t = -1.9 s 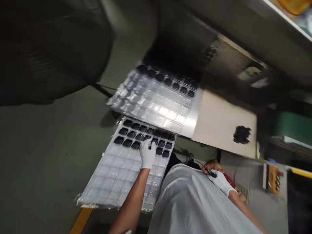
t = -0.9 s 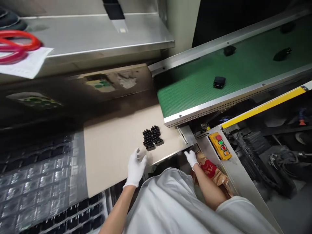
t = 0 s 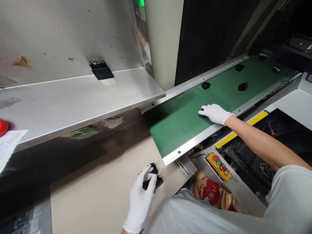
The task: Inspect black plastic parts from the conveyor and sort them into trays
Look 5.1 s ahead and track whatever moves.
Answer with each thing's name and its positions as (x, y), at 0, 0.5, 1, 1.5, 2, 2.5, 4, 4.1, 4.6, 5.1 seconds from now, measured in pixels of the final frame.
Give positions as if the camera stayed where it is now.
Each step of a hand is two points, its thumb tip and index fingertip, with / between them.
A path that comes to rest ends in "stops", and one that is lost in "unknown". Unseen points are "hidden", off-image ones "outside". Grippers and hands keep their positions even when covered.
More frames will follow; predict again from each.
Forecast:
black plastic connector housing: (203, 111) (217, 157) (230, 153) (199, 168) outside (114, 226) (121, 219) (119, 220) (122, 223) (114, 231)
black plastic connector housing: (206, 85) (206, 85) (209, 88) (162, 180) outside outside outside outside outside outside
left hand: (155, 174)/(150, 168) (198, 98)/(203, 85) (206, 94)/(211, 87) (155, 167)/(162, 172) outside outside/(94, 232) outside/(89, 230) outside/(88, 231) outside/(91, 228) outside
right hand: (210, 113)/(201, 113) (211, 161)/(210, 152) (226, 153)/(221, 149) (196, 166)/(188, 166) outside/(103, 233) (110, 217)/(113, 216) (107, 231)/(117, 210) (105, 231)/(113, 215) (121, 229)/(113, 211) (113, 233)/(112, 213)

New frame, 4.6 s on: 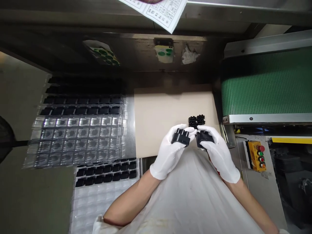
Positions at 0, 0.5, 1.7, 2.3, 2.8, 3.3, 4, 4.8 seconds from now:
black plastic connector housing: (205, 138) (206, 139) (204, 139) (200, 143) (207, 139) (202, 108) (199, 111) (198, 114)
black plastic connector housing: (181, 137) (187, 138) (187, 141) (189, 144) (180, 145) (183, 110) (191, 110) (190, 112)
left hand: (189, 143)/(185, 127) (195, 143)/(191, 130) (196, 144)/(193, 124) (191, 142)/(189, 124) (181, 147)/(188, 141) (187, 115)/(184, 115) (191, 104)/(189, 108) (197, 112)/(193, 116)
right hand: (201, 142)/(198, 127) (202, 140)/(206, 127) (202, 142)/(203, 128) (203, 144)/(198, 129) (208, 139)/(204, 132) (200, 107)/(201, 102) (199, 113)/(195, 108) (199, 115)/(197, 112)

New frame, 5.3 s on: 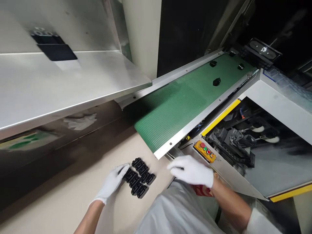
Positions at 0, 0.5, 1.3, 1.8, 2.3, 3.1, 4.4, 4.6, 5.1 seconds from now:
black plastic connector housing: (216, 81) (216, 82) hidden hidden (159, 146) outside (106, 230) (105, 229) outside
black plastic connector housing: (213, 63) (213, 63) (214, 65) (186, 106) (107, 220) outside outside outside outside
left hand: (130, 166)/(132, 167) (169, 112)/(163, 108) (209, 71)/(212, 68) (185, 110)/(186, 101) (125, 223)/(126, 207) outside outside/(96, 221) outside/(82, 230) (103, 232)/(88, 222)
right hand: (174, 167)/(167, 168) (213, 83)/(216, 82) (216, 82)/(211, 85) unknown

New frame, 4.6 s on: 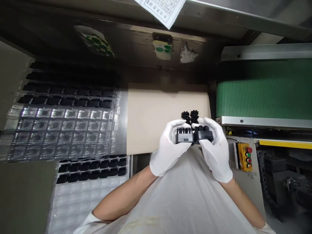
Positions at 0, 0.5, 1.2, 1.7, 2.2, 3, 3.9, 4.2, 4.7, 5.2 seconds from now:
black plastic connector housing: (204, 135) (196, 137) (204, 135) (205, 135) (198, 134) (189, 136) (165, 133) (159, 132) (198, 99) (194, 102)
black plastic connector housing: (184, 136) (186, 136) (191, 130) (181, 132) (185, 133) (178, 134) (148, 140) (147, 133) (188, 102) (185, 108)
left hand: (191, 141)/(184, 123) (189, 136)/(189, 122) (191, 134)/(192, 117) (185, 136)/(178, 115) (181, 133)/(184, 114) (183, 143)/(186, 133) (146, 135)/(149, 135) (151, 134)/(151, 130) (184, 105)/(184, 102) (186, 110)/(186, 109)
right hand: (200, 137)/(204, 119) (197, 135)/(196, 124) (197, 138)/(208, 118) (199, 136)/(208, 117) (201, 135)/(197, 118) (195, 130)/(188, 130) (160, 137)/(160, 137) (163, 136)/(162, 135) (194, 104)/(194, 99) (193, 108)/(189, 105)

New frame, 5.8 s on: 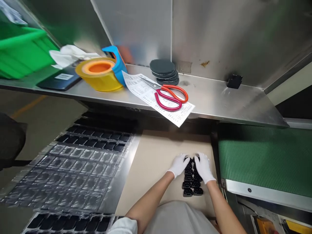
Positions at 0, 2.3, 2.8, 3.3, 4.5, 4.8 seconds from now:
black plastic connector housing: (196, 158) (183, 180) hidden hidden hidden hidden
black plastic connector housing: (187, 159) (174, 181) hidden hidden hidden hidden
red-handled scissors: (167, 95) (172, 95) (219, 159) (208, 178) outside outside
printed paper label sheet: (158, 98) (171, 99) (172, 173) hidden (182, 188) (182, 190)
left hand: (188, 159)/(187, 156) (162, 104)/(162, 113) (148, 186)/(136, 196) unknown
right hand: (196, 157)/(195, 154) (174, 99)/(174, 94) (210, 157)/(203, 135) (199, 171)/(196, 161) outside/(209, 222) outside

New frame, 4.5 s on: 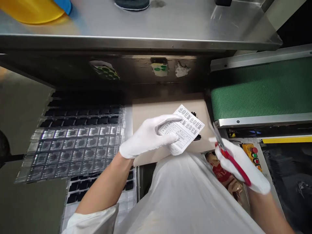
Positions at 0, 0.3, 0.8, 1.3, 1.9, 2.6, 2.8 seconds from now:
red-handled scissors: (227, 156) (223, 174) (215, 164) (214, 163) (213, 162) (212, 160) (211, 159)
left hand: (178, 139)/(181, 118) (178, 142)/(182, 115) (178, 142)/(183, 114) (178, 141)/(183, 114) (179, 141)/(184, 114) (177, 139)/(190, 115) (177, 138)/(191, 115)
right hand: (211, 155)/(206, 144) (210, 181)/(202, 159) (208, 174)/(202, 162) (205, 173)/(199, 161) (202, 171)/(204, 163) (199, 169)/(210, 165) (199, 168)/(213, 165)

